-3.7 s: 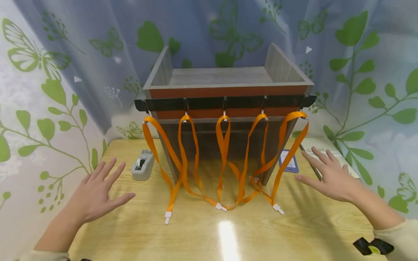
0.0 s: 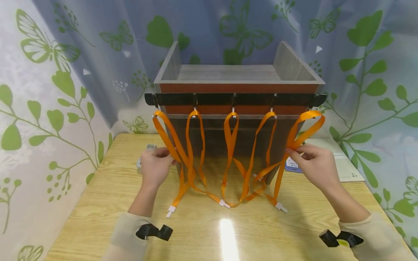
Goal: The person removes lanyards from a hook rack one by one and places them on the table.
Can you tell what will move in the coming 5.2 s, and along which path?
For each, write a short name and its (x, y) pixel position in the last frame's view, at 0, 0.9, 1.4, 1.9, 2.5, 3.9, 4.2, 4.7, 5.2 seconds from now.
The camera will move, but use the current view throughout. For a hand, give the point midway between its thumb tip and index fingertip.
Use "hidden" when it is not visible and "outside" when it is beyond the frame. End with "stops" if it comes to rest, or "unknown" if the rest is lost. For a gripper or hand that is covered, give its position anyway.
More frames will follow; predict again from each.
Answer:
orange lanyard with white clip: (290, 148) (314, 157) (324, 169) (325, 184) (317, 190) (310, 197) stops
right hand: (283, 151) (325, 140) (339, 151) (334, 162) (323, 175) (311, 182) (312, 180) (309, 173) (301, 168)

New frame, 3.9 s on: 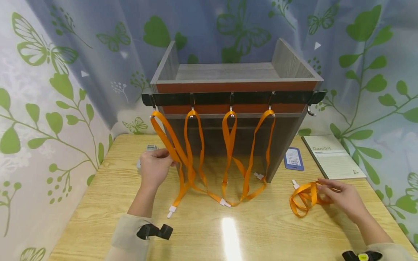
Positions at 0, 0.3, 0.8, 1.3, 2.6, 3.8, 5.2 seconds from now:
orange lanyard with white clip: (252, 154) (252, 154) (252, 154) (252, 154) (252, 154) (252, 159) (264, 150)
right hand: (312, 180) (313, 178) (309, 171) (301, 166) (266, 153) (246, 168) (254, 157)

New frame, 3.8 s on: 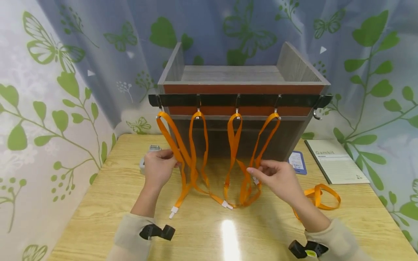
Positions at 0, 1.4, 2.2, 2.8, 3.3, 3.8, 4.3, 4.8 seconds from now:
orange lanyard with white clip: (255, 161) (268, 153) (298, 138) (292, 160) (291, 173) (286, 179) (285, 187) (282, 193)
right hand: (250, 171) (258, 159) (287, 141) (297, 141) (300, 149) (295, 160) (291, 167) (286, 172)

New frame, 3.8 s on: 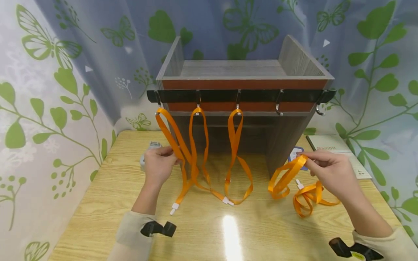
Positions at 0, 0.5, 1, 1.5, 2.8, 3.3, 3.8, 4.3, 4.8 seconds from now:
orange lanyard with white clip: (287, 176) (286, 184) (283, 190) (278, 193) stops
right hand: (297, 157) (293, 164) (287, 168) (281, 172) (278, 174) (279, 169) (273, 165) (263, 165) (246, 161)

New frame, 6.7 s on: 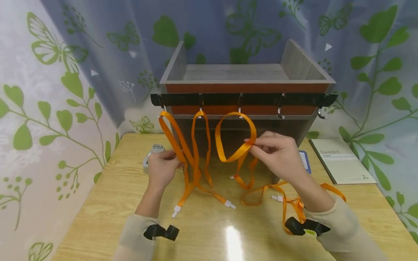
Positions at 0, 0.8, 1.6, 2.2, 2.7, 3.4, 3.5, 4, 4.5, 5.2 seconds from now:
orange lanyard with white clip: (242, 149) (247, 150) (242, 174) (234, 186) (231, 191) (231, 197) (231, 197) (231, 198) (234, 196) (239, 196)
right hand: (246, 146) (256, 145) (245, 163) (237, 174) (235, 178) (232, 188) (231, 189) (229, 190) (228, 187) (239, 172)

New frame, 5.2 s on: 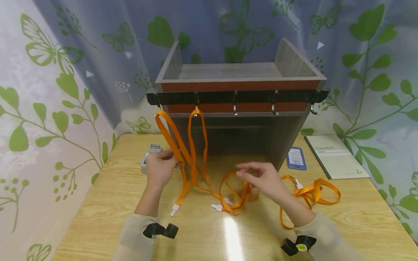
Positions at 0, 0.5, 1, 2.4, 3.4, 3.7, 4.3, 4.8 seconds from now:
orange lanyard with white clip: (200, 157) (200, 157) (200, 157) (200, 157) (205, 152) (201, 145) (178, 145) (186, 175)
left hand: (182, 151) (182, 151) (181, 152) (193, 147) (209, 155) (204, 152) (189, 139) (189, 151)
right hand: (236, 170) (252, 160) (271, 155) (282, 148) stops

